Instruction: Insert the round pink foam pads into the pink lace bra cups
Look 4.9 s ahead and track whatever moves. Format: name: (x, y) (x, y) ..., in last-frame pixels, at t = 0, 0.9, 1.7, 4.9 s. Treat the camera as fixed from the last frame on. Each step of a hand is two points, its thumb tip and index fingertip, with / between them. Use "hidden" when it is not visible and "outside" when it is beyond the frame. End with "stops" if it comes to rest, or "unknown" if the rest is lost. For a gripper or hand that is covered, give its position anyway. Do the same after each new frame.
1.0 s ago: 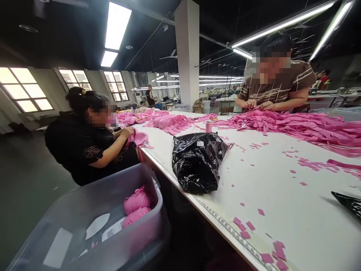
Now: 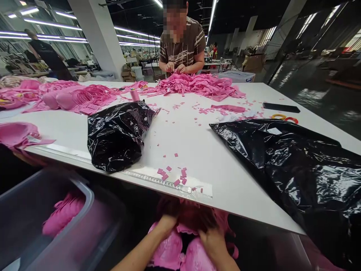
pink lace bra: (183, 248) (181, 238) (184, 245) (184, 234)
left hand: (185, 206)/(182, 209) (185, 217)/(183, 213) (188, 222)/(188, 217) (173, 212)/(170, 222)
right hand: (202, 224)/(195, 211) (195, 224)/(190, 221) (195, 222)/(195, 231) unknown

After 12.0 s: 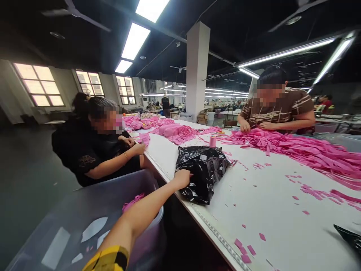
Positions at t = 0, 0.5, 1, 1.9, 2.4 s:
left hand: (189, 176)/(186, 176) outside outside outside outside

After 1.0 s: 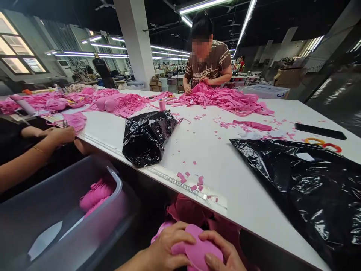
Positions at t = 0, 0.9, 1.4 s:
stack of round pink foam pads: (197, 248) (201, 245) (204, 237)
left hand: (192, 264)/(196, 242) (205, 246)/(202, 237) (205, 233)/(201, 234)

